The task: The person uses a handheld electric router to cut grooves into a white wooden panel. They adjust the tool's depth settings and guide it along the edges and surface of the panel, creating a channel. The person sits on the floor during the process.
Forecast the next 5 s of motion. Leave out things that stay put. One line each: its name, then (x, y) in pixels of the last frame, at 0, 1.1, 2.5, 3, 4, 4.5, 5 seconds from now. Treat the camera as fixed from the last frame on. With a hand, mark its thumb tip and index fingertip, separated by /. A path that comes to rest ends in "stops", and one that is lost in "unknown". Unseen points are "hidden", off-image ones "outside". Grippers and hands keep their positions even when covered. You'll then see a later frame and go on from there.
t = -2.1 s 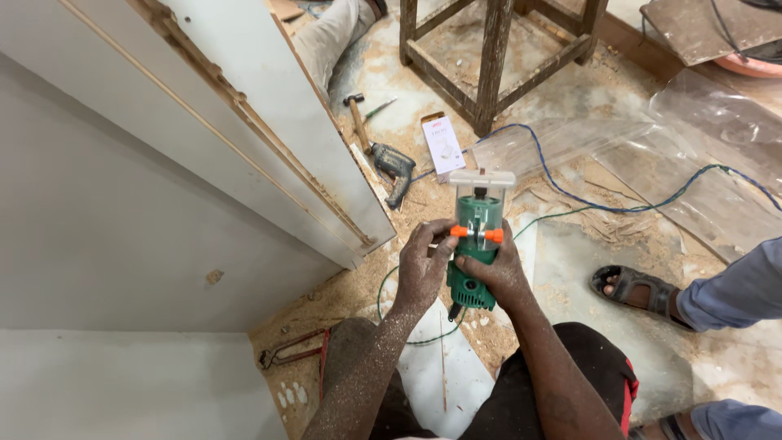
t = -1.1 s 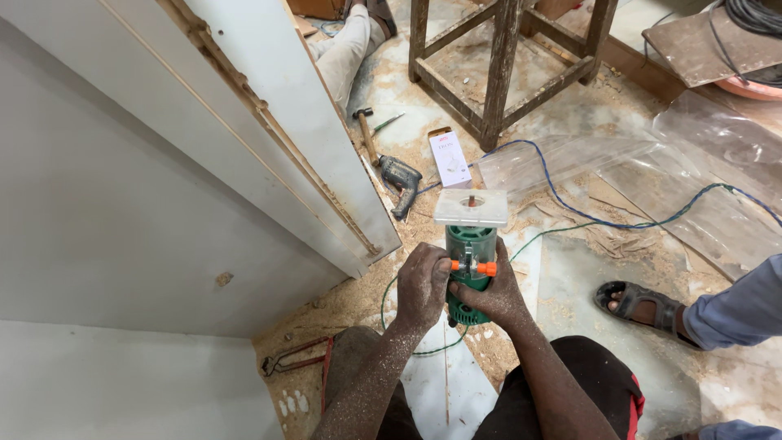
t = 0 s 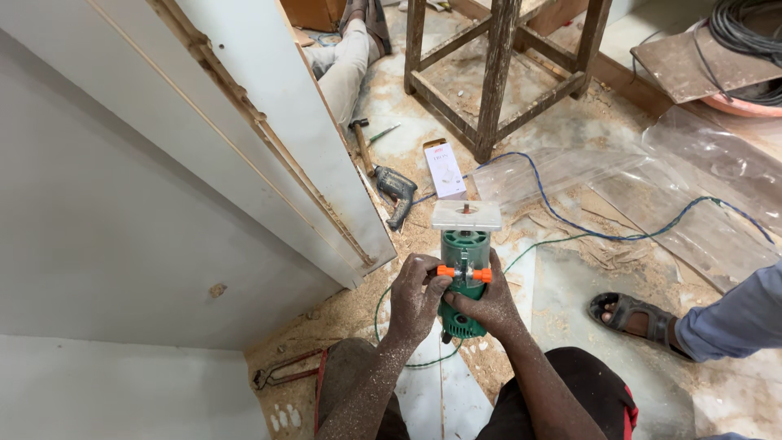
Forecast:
left hand: (451, 276)/(441, 266) (452, 278)/(440, 263) (448, 277)/(438, 265) (452, 274)/(441, 266) (455, 279)/(441, 269) (462, 293)/(440, 256) (451, 294)/(446, 264)
right hand: (451, 298)/(472, 246) (450, 297)/(471, 247) (452, 300)/(471, 249) (453, 300)/(471, 250) (452, 301)/(470, 252) (449, 300)/(467, 254) (443, 311)/(460, 263)

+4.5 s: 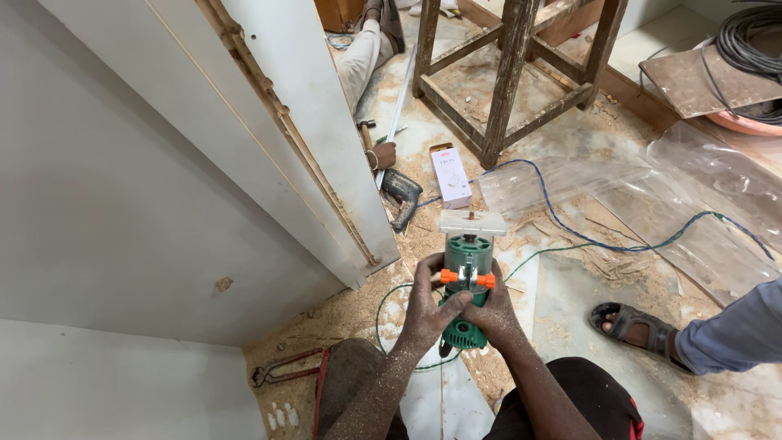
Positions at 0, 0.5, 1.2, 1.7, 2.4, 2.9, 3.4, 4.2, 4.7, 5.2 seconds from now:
green handheld electric router: (468, 276) (458, 282) (427, 333) (409, 320) (397, 287) (413, 293) (442, 332) (464, 367) (467, 373) (471, 382)
long white profile strip: (401, 98) (401, 98) (401, 98) (464, 210) (459, 224) (465, 158) (604, 117) (530, 224) (531, 237) (535, 254)
left hand: (466, 294)/(444, 257) (454, 296)/(449, 266) (433, 344)/(426, 305) (412, 332)/(414, 300) (411, 283)/(418, 254) (413, 300)/(420, 268) (446, 336)/(444, 290) (463, 376)/(461, 321) (468, 380)/(469, 330) (467, 397)/(473, 352)
right hand: (452, 301)/(471, 256) (445, 313)/(463, 265) (514, 219)/(508, 219) (480, 250)/(494, 246) (495, 300)/(506, 288) (543, 286)/(548, 279) (642, 340)/(633, 322) (625, 386)/(606, 351) (635, 407)/(610, 375) (642, 418)/(618, 395)

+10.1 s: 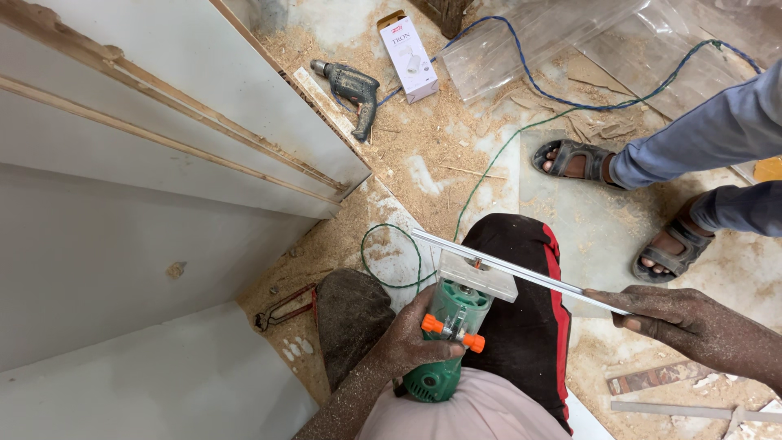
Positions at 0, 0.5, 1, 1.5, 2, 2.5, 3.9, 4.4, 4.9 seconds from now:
green handheld electric router: (455, 329) (453, 328) (452, 326) (451, 323) (442, 316) (441, 309) (468, 274) stops
long white profile strip: (519, 271) (518, 271) (518, 269) (521, 260) (535, 196) (593, 352) stops
left hand: (460, 352)/(458, 288) (460, 349)/(455, 284) (450, 347)/(453, 279) (423, 332)/(449, 280) (439, 338)/(442, 275) (441, 327)/(439, 271) (446, 272)/(440, 254) (442, 259)/(435, 253) (447, 255)/(439, 256)
right hand: (624, 327)/(603, 301) (621, 326)/(604, 299) (620, 323)/(604, 298) (621, 306)/(598, 272) (563, 243)/(564, 225) (574, 226)/(579, 230) (459, 297)/(464, 261) stops

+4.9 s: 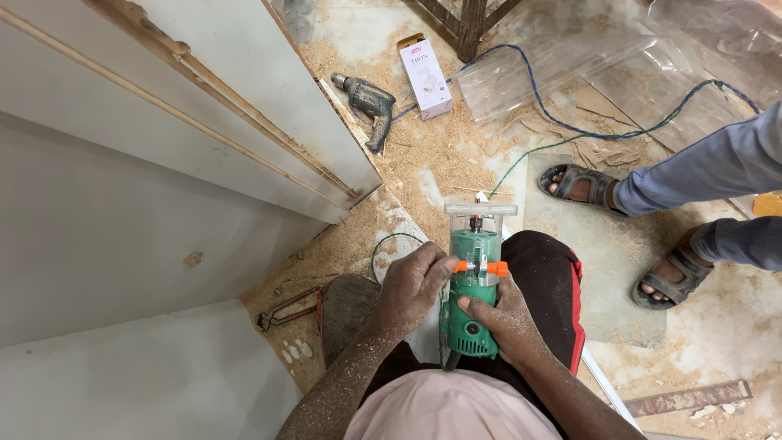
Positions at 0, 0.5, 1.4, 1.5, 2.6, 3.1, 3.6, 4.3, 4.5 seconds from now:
green handheld electric router: (475, 280) (476, 279) (473, 265) (469, 260) (410, 229) (392, 232) (366, 232) stops
left hand: (455, 263)/(447, 266) (461, 266)/(450, 265) (445, 238)/(442, 271) (447, 228)/(442, 263) (385, 213)/(393, 231) (353, 217)/(372, 240) (325, 220)/(349, 245) (325, 216)/(346, 234) (327, 217)/(341, 232)
right hand: (466, 301)/(470, 270) (466, 300)/(470, 269) (462, 288)/(468, 252) (459, 282)/(467, 245) (408, 249)/(406, 223) (384, 255)/(392, 224) (361, 255)/(367, 225) stops

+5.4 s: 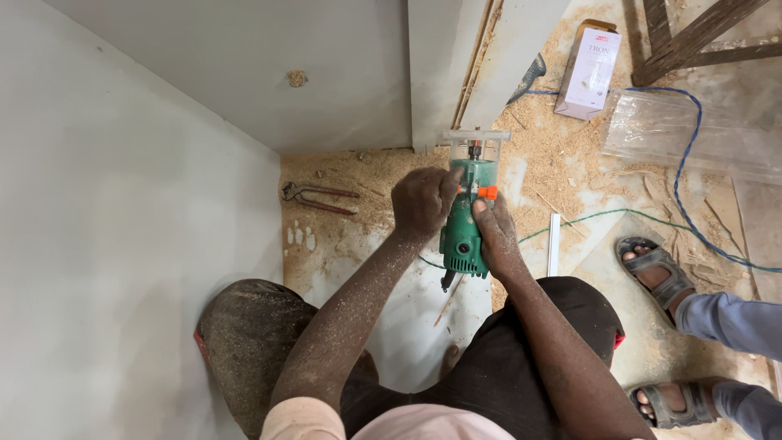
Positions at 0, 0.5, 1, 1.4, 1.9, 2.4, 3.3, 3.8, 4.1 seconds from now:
left hand: (459, 169)/(448, 190) (445, 157)/(440, 199) (452, 160)/(444, 192) (443, 162)/(440, 203) (439, 169)/(445, 200) (440, 166)/(447, 197) (443, 163)/(441, 205) (442, 157)/(442, 192) (451, 154)/(452, 182)
right hand: (480, 202)/(474, 191) (476, 201)/(473, 187) (477, 201)/(473, 189) (467, 205)/(490, 177) (470, 207)/(487, 179) (474, 204)/(482, 183) (469, 207)/(491, 180) (472, 203)/(487, 180) (483, 197)/(483, 182)

